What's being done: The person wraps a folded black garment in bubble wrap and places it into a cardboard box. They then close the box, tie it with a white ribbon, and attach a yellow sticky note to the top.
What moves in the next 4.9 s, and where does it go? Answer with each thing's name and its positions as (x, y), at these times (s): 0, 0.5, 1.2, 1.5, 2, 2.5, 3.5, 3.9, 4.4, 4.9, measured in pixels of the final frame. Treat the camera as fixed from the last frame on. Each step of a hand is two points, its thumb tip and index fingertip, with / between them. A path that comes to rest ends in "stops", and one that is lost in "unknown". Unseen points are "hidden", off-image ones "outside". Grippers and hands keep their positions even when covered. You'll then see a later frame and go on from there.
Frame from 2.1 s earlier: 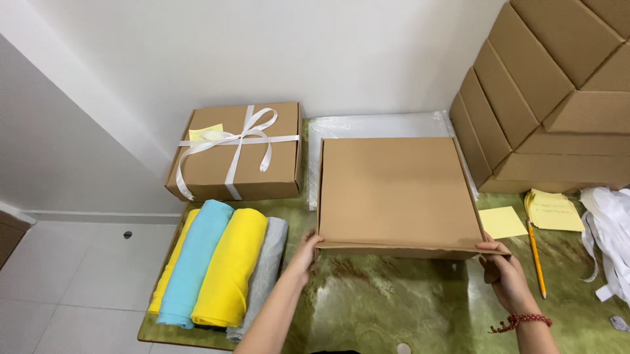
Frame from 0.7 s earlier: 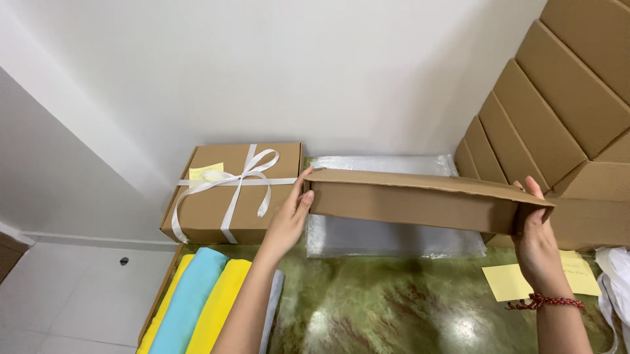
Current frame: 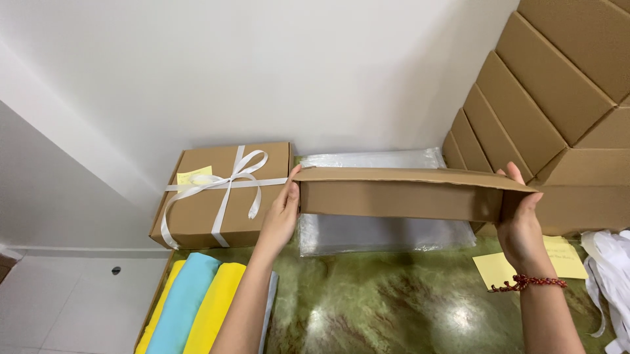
brown cardboard box: (406, 194) (402, 188) (390, 229) (378, 246) (389, 243) stops
long white ribbon: hidden hidden hidden hidden hidden outside (379, 241) (380, 255) (358, 269) (368, 238)
left hand: (293, 185)/(301, 166) (298, 184)/(296, 166) (312, 243)/(307, 237) (324, 269)/(305, 251) (403, 279)/(396, 250) (443, 294)/(445, 279) (272, 223)/(262, 235) (260, 240)/(255, 249) (299, 230)/(302, 228) (317, 237)/(316, 237)
right hand: (540, 191)/(510, 165) (530, 187)/(507, 165) (485, 259)/(492, 244) (501, 296)/(506, 283) outside outside (497, 249)/(499, 263) (513, 260)/(515, 272) (358, 252)/(358, 231) (419, 237)/(420, 245)

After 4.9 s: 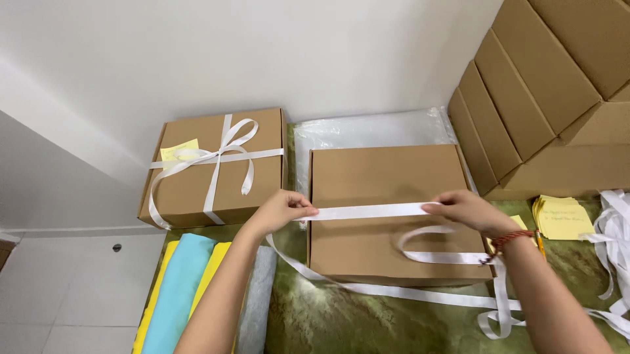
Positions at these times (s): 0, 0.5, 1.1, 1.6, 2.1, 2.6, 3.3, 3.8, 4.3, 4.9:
brown cardboard box: (396, 211) (396, 211) (396, 211) (396, 211) (396, 211) (393, 212) (407, 184) (397, 125) (393, 115) (393, 115)
long white ribbon: (372, 210) (391, 199) (392, 209) (391, 210) (387, 214) (392, 219) (392, 155) (348, 213) (357, 170) (387, 162)
left hand: (317, 212)/(315, 212) (309, 199)/(296, 205) (304, 216)/(310, 226) (278, 202)/(282, 219) (292, 216)/(292, 222) (297, 232)/(304, 240) (301, 190)/(297, 184) (303, 151)/(305, 155) (349, 158)/(349, 156) (394, 163)/(392, 163)
right hand: (427, 207)/(428, 215) (475, 195)/(471, 202) (478, 217)/(473, 219) (499, 201)/(499, 199) (483, 208)/(476, 214) (478, 218)/(476, 222) (487, 180)/(477, 181) (470, 155)/(465, 156) (425, 153)/(427, 160) (380, 168)/(379, 170)

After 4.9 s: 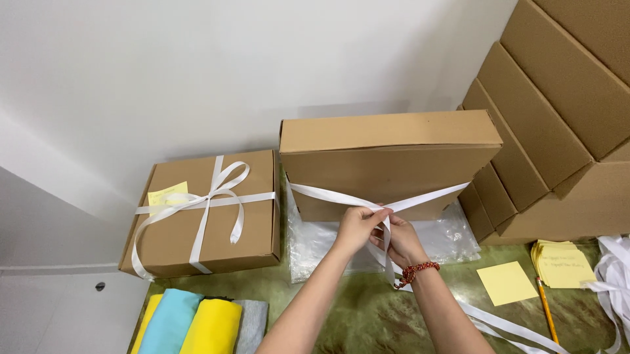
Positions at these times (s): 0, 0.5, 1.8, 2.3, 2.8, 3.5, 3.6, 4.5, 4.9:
long white ribbon: (379, 208) (382, 210) (386, 217) (382, 213) (379, 208) (371, 203) (372, 205) (378, 198) (377, 188)
left hand: (387, 210)/(385, 209) (388, 208)/(383, 217) (370, 247)/(372, 236) (370, 232)/(374, 226) (367, 152)/(374, 158) (342, 120)/(340, 141) (348, 162)/(345, 167) (387, 151)/(380, 148) (383, 130)/(377, 128)
right hand: (372, 215)/(372, 216) (389, 214)/(386, 228) (390, 215)/(393, 224) (390, 212)/(391, 218) (385, 216)/(383, 225) (378, 212)/(376, 216) (377, 215)/(375, 218) (379, 214)/(377, 216) (371, 207)/(366, 213)

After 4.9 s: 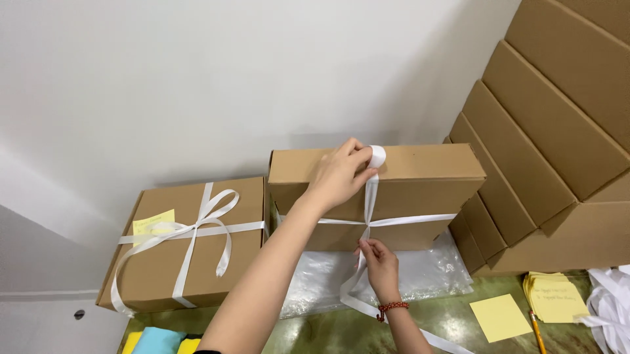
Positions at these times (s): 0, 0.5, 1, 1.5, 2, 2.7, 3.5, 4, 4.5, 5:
brown cardboard box: (372, 195) (372, 195) (373, 200) (372, 218) (387, 296) outside outside stops
long white ribbon: (368, 224) (368, 223) (371, 229) (368, 241) (322, 300) outside outside outside outside outside
left hand: (373, 169)/(367, 167) (374, 168)/(380, 152) (392, 205)/(382, 163) (381, 216)/(367, 171) (277, 351)/(300, 218) outside outside outside (366, 346)/(351, 332) (367, 348)/(359, 338)
right hand: (362, 242)/(357, 247) (356, 248)/(351, 248) (354, 262)/(350, 262) (357, 286)/(357, 295) (381, 306)/(382, 306) (414, 344)/(380, 321) outside/(369, 343) outside outside outside

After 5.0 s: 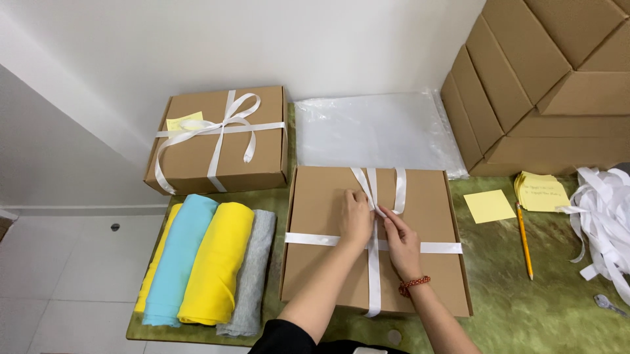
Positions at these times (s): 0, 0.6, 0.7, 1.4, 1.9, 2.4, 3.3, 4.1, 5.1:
left hand: (370, 213)/(364, 204) (372, 221)/(363, 207) (344, 221)/(335, 202) (304, 236)/(298, 237) (305, 238)/(298, 236) (310, 220)/(293, 211) (372, 219)/(376, 215) (349, 185)/(340, 173) (379, 198)/(376, 199)
right hand: (388, 220)/(381, 205) (380, 209)/(379, 200) (381, 215)/(380, 204) (372, 212)/(368, 200) (379, 215)/(375, 207) (382, 217)/(376, 211) (470, 245)/(485, 237) (464, 244)/(459, 265) (371, 184)/(365, 165)

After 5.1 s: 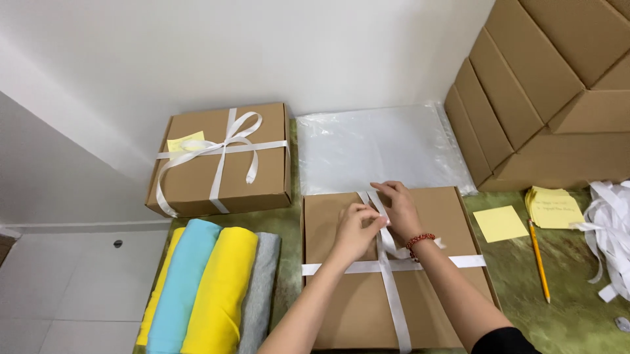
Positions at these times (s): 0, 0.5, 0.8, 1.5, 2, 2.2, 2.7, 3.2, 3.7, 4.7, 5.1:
long white ribbon: (384, 262) (389, 262) (385, 257) (387, 258) (385, 262) (386, 261) (386, 266) (390, 268) (389, 273) (391, 276) (397, 270)
left hand: (385, 221)/(383, 221) (379, 205)/(375, 209) (381, 186)/(375, 186) (371, 138)/(368, 134) (370, 140)/(369, 137) (363, 148)/(365, 149) (371, 256)/(362, 267) (382, 279)/(376, 263) (400, 320)/(394, 313) (391, 287)/(389, 279) (388, 294)/(386, 289)
right hand: (376, 204)/(370, 185) (376, 185)/(374, 182) (378, 168)/(378, 165) (419, 156)/(408, 153) (394, 277)/(385, 264) (409, 292)/(394, 289) (403, 269)/(404, 269) (391, 292)/(398, 290) (387, 283)/(388, 277) (402, 281)/(395, 294) (405, 191)/(394, 195)

